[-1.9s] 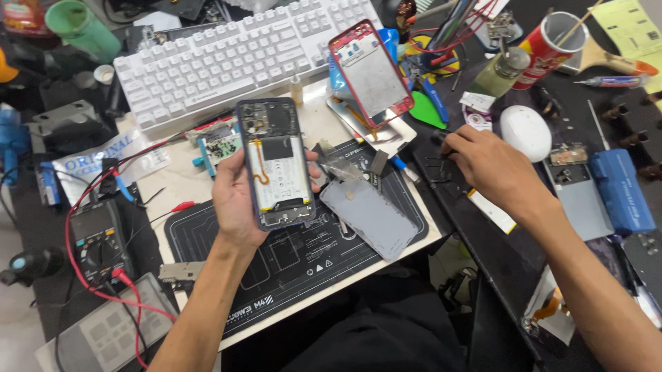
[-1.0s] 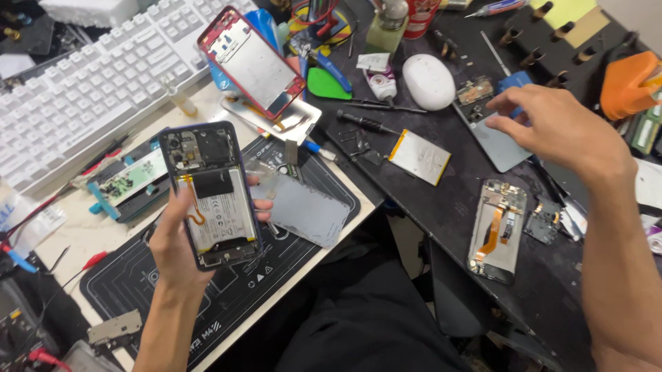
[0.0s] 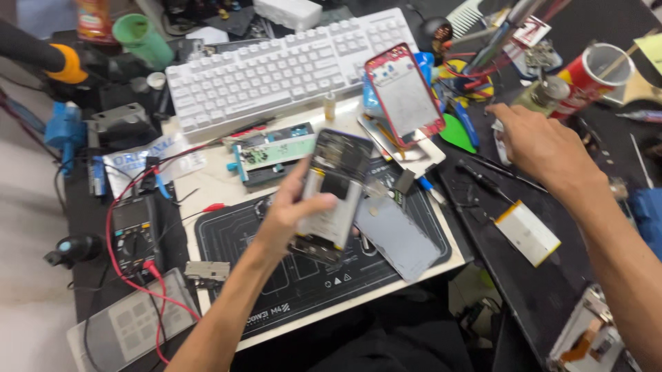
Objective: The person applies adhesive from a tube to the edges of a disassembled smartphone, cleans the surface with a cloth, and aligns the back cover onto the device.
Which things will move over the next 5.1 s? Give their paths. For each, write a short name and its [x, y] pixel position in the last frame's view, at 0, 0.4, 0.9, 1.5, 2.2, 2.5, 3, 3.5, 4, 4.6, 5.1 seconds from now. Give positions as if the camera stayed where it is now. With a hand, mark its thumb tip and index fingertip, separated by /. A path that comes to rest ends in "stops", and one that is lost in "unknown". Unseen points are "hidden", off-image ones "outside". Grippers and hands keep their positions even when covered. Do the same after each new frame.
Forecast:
opened smartphone with exposed battery: [331, 193] [309, 180] [319, 213] [362, 226] [380, 219] [372, 236] stops
white and purple adhesive tube: [503, 143] [497, 134] [415, 124] [416, 156] [432, 171] [414, 207] [411, 219] [406, 220] [411, 193] [437, 194] [492, 191]
left hand: [330, 202]/[331, 155] [297, 178]/[298, 143] [326, 214]/[327, 174] [370, 247]/[366, 182] [380, 226]/[387, 183] [383, 213]/[384, 178] [383, 228]/[379, 215] [371, 220]/[377, 206] [372, 193]/[373, 185] [381, 165]/[393, 215] [442, 161]/[431, 218]
right hand: [506, 134]/[495, 107] [502, 121]/[504, 105] [435, 114]/[438, 79] [425, 147]/[423, 148] [462, 176]/[451, 173] [435, 199]/[429, 218] [412, 240]/[397, 213] [404, 245]/[395, 218] [407, 220]/[395, 175] [476, 209]/[429, 171] [521, 181]/[482, 162]

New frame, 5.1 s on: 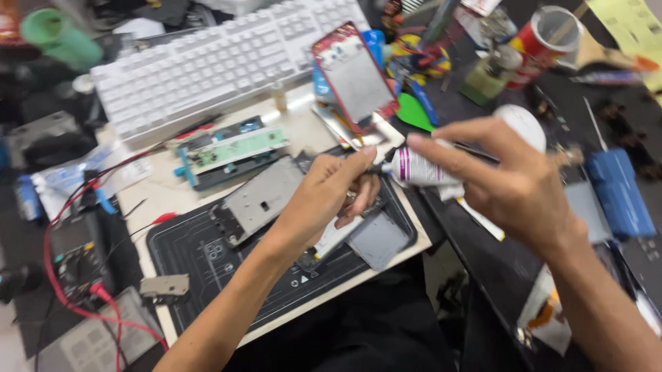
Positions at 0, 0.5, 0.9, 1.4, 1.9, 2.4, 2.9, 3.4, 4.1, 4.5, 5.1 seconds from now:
opened smartphone with exposed battery: [333, 232] [333, 232] [333, 232] [333, 232] [333, 232] [333, 232] [329, 216] [324, 218] [260, 217] [300, 199] [268, 205]
white and purple adhesive tube: [424, 168] [584, 130] [628, 109] [645, 112] [580, 132] [562, 139] [483, 189] [512, 176] [575, 139] outside outside
left hand: [373, 142]/[370, 202] [478, 133]/[455, 185] [499, 207]/[524, 186] [517, 216]/[532, 199] [459, 208]/[464, 194] [423, 228]/[427, 218] [338, 245]/[324, 195] [323, 255]/[309, 200] [263, 252]/[254, 200] [314, 225]/[316, 165] [647, 283]/outside
right hand: [456, 154]/[411, 140] [586, 149]/[580, 109] [619, 127]/[626, 94] [633, 127]/[630, 98] [572, 152]/[568, 125] [538, 151]/[530, 134] [491, 218]/[474, 197] [517, 194]/[489, 185] [573, 167]/[550, 156] outside outside

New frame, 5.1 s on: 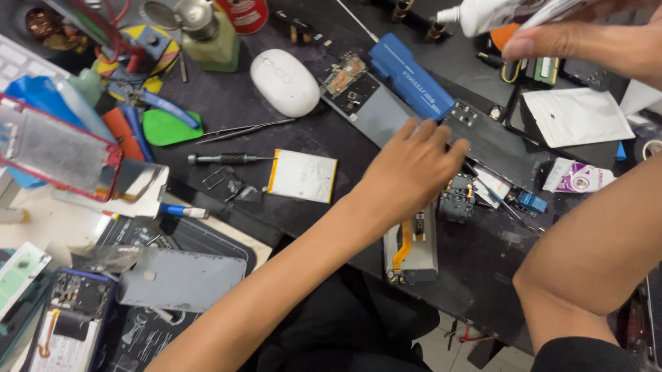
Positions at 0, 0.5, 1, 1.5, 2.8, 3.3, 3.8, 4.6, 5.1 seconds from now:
white and purple adhesive tube: [507, 12] [428, 54] [342, 100] [250, 149] [160, 186] [176, 186] [155, 184] [164, 232] [163, 240]
black phone back cover: [496, 145] [515, 138] [484, 168] [159, 290] [45, 290] [44, 292] [108, 241] [96, 303] [94, 309]
left hand: [439, 165]/[455, 141] [486, 152]/[494, 142] [459, 201]/[478, 171] [175, 301]/[182, 277] [109, 293]/[101, 278] [106, 296]/[94, 282] [31, 295]/outside [20, 296]/[85, 261] [34, 285]/[101, 292]
right hand: [513, 60]/[521, 32] [510, 37]/[514, 38] [523, 24]/[524, 38] [251, 178]/[247, 158] [174, 226]/[186, 217] [191, 216]/[211, 215] [174, 213]/[198, 218] [180, 265]/[199, 262] [179, 269]/[198, 269]

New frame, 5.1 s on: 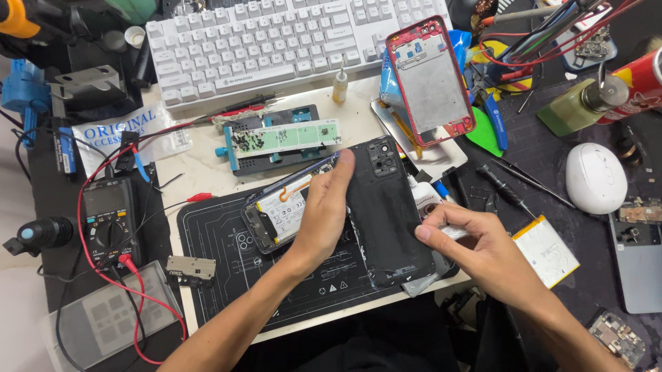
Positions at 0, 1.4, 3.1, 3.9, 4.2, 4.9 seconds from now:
white and purple adhesive tube: [430, 205] [434, 202] hidden [482, 177] [541, 153] [498, 177]
black phone back cover: [383, 211] [381, 210] [369, 223] [370, 239] [371, 241] [377, 242]
left hand: [350, 157]/[364, 196] [381, 187]/[398, 165] [375, 198]/[398, 153] [352, 170]/[415, 173] [354, 171]/[415, 172] [364, 181]/[414, 178]

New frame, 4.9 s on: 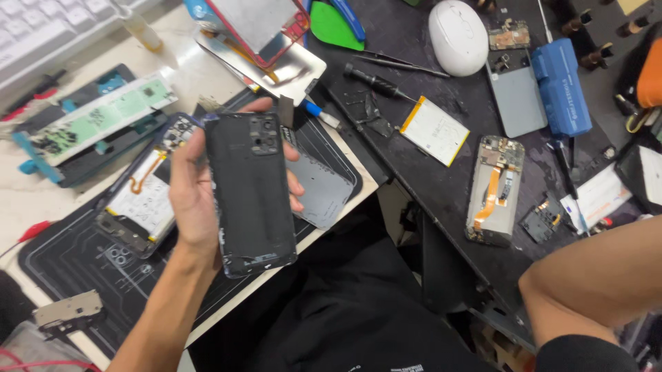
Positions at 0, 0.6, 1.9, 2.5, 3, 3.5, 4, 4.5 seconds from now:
white and purple adhesive tube: [339, 67] [317, 102] [310, 116] stops
black phone back cover: [251, 194] [268, 206] [280, 206] stops
left hand: [195, 129]/[270, 103] [224, 140]/[297, 139] [252, 145]/[318, 177] [254, 147]/[318, 179] [253, 146]/[318, 179] [251, 145]/[317, 178] [249, 144]/[317, 177] [249, 145]/[314, 166]
right hand: [526, 88]/[537, 23] [316, 118]/[288, 80] [319, 122]/[287, 91] [322, 124]/[285, 93] [330, 122]/[287, 91] stops

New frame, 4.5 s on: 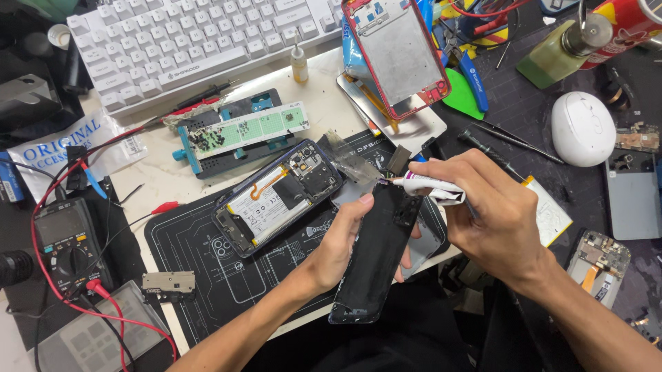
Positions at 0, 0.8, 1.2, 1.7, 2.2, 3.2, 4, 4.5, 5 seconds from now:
white and purple adhesive tube: [428, 186] [429, 187] [429, 186] [429, 185] [429, 185] [431, 182] [436, 178] stops
black phone back cover: [375, 254] [375, 251] [374, 250] [374, 250] [373, 249] [370, 247] [368, 245] [365, 244] [363, 242]
left hand: [365, 194]/[414, 225] [363, 194]/[406, 203] [361, 194]/[405, 194] [359, 194]/[401, 182] [357, 192]/[401, 192] [350, 189]/[399, 199] [342, 184]/[406, 215] [339, 183]/[401, 207] [334, 180]/[398, 202]

